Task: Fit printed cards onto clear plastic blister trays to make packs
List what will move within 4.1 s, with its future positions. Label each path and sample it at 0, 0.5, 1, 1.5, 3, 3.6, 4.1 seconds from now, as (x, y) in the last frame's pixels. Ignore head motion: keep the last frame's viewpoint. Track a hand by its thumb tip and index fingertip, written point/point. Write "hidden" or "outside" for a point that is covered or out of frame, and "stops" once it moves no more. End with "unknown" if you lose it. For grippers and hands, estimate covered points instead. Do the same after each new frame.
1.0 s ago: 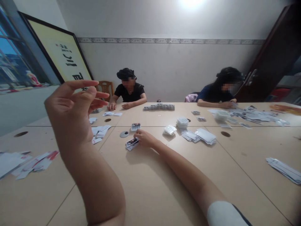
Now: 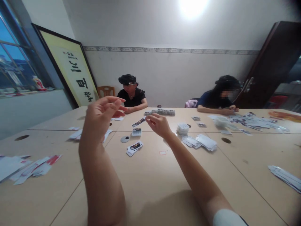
black printed sticker card: (139, 122) (154, 119) (155, 122) (159, 122) (157, 109) stops
white backing paper: (139, 123) (155, 120) (158, 121) (165, 122) (163, 116) (164, 115) (167, 114)
left hand: (124, 101)/(125, 101) (158, 118)/(155, 109) (161, 121)/(164, 112) (165, 121)/(165, 106) (163, 119)/(158, 121) (161, 120)/(154, 124) (158, 120)/(154, 125)
right hand: (147, 119)/(145, 122) (163, 114)/(161, 114) (167, 111)/(166, 107) (166, 119)/(171, 123) (165, 119)/(168, 122) (169, 117)/(172, 119) (173, 116)/(175, 118)

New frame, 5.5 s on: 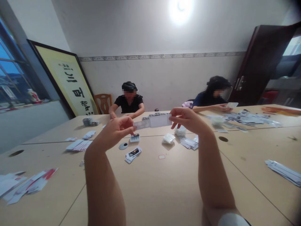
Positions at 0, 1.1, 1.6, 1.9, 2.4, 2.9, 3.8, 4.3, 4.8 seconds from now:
black printed sticker card: (142, 124) (142, 120) (141, 118) (129, 119) (127, 115) (136, 119) (156, 122) (162, 126) (165, 126)
white backing paper: (159, 121) (159, 113) (158, 110) (169, 102) (197, 105) (203, 140) hidden hidden hidden
left hand: (138, 128)/(133, 131) (139, 126)/(137, 128) (139, 125)/(137, 128) (134, 122)/(131, 125) (129, 119)/(129, 118) (140, 126)/(139, 125) (163, 135)/(159, 133) (157, 135)/(162, 132) (160, 137)/(162, 133)
right hand: (168, 119)/(172, 121) (168, 107)/(172, 109) (168, 106)/(171, 108) (179, 102)/(182, 103) (203, 109)/(204, 107) (205, 134)/(206, 134) (155, 124)/(155, 116) (162, 126)/(159, 117) (165, 125)/(161, 118)

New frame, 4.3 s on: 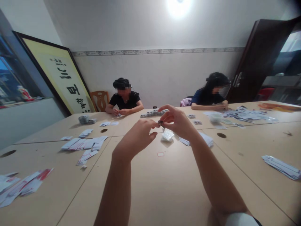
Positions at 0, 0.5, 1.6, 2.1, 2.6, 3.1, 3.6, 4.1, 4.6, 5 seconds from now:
black printed sticker card: (160, 123) (163, 123) (180, 111) (185, 108) (173, 99) (172, 101) (169, 103) (166, 104) (171, 102) (172, 103)
clear plastic blister tray: (167, 134) (167, 134) (169, 135) (151, 108) (157, 101) (159, 120) (156, 111) (154, 112) (155, 116) (158, 112)
left hand: (155, 132)/(160, 129) (159, 134)/(161, 130) (172, 137)/(169, 133) (147, 105)/(155, 105) (157, 106)/(151, 97) (156, 128)/(166, 105) (154, 117)/(148, 94) (149, 108)/(142, 97) (150, 111)/(146, 102) (151, 102)/(153, 106)
right hand: (160, 123)/(158, 113) (163, 122)/(160, 114) (182, 111)/(185, 108) (181, 105)/(186, 105) (170, 103)/(167, 104) (165, 109)/(165, 110) (165, 110)/(166, 111) (160, 113)/(162, 114) (168, 118)/(160, 106) (162, 115)/(164, 115)

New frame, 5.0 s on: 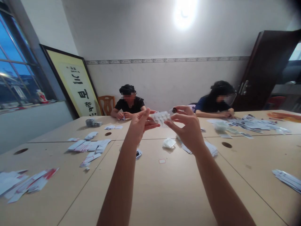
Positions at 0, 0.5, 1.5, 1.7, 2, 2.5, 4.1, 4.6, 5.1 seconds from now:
black printed sticker card: (174, 110) (169, 110) (169, 113) (167, 113) (165, 114) (165, 114) hidden hidden hidden
clear plastic blister tray: (161, 119) (163, 123) (159, 123) (157, 123) (156, 125) (156, 125) (164, 120) (161, 120) (158, 120)
left hand: (155, 109)/(156, 113) (164, 118)/(162, 118) (161, 117)/(158, 119) (161, 117)/(157, 119) (159, 119)/(157, 122) (156, 118)/(154, 120) (161, 121)/(161, 124) (160, 121)/(160, 127) (164, 121)/(161, 116)
right hand: (164, 121)/(166, 121) (167, 118)/(166, 117) (160, 122)/(161, 119) (159, 123)/(160, 119) (157, 127)/(158, 120) (157, 128)/(158, 118) unknown

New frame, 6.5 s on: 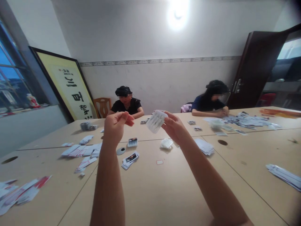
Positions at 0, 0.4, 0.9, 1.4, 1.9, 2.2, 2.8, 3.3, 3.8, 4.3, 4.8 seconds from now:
black printed sticker card: hidden hidden (159, 122) (159, 127) (157, 125) (159, 127) (163, 125) (164, 126) (164, 120) (171, 118) (169, 118)
clear plastic blister tray: (157, 121) (154, 126) (139, 120) (144, 122) (152, 123) (153, 121) (156, 121) (156, 120) (155, 120) (157, 121) (160, 122)
left hand: (131, 112)/(133, 120) (153, 121)/(146, 111) (142, 119)/(138, 117) (146, 123)/(147, 121) (163, 126)/(161, 122) (158, 125)/(156, 126) (160, 122)/(155, 127) (158, 123)/(157, 128) (162, 121)/(159, 125) (156, 122)/(153, 119) (165, 121)/(157, 116)
right hand: (164, 118)/(158, 114) (163, 124)/(156, 112) (162, 120)/(161, 112) (160, 126)/(158, 117) (157, 126)/(159, 119) (159, 128)/(158, 118) (159, 124)/(160, 116) (160, 125)/(163, 122) (162, 118)/(164, 119) (164, 117)/(169, 116) (165, 116)/(168, 117)

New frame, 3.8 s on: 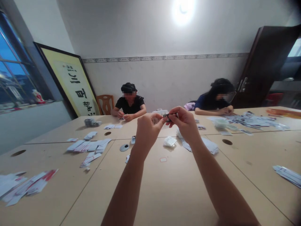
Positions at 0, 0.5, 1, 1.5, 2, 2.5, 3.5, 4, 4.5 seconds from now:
black printed sticker card: (170, 117) (177, 115) (175, 116) (174, 119) (178, 122) stops
clear plastic blister tray: (160, 117) (162, 118) (165, 119) (171, 123) (174, 125) stops
left hand: (168, 118)/(164, 122) (162, 119)/(159, 116) (171, 118)/(162, 113) (169, 113)/(166, 114) (173, 117)/(170, 117) (175, 118)/(170, 118) (174, 115)/(170, 116) (177, 117)/(170, 119) (176, 116)/(167, 119)
right hand: (168, 115)/(170, 116) (170, 114)/(175, 113) (171, 113)/(174, 114) (172, 116)/(174, 118) (174, 118)/(178, 119) stops

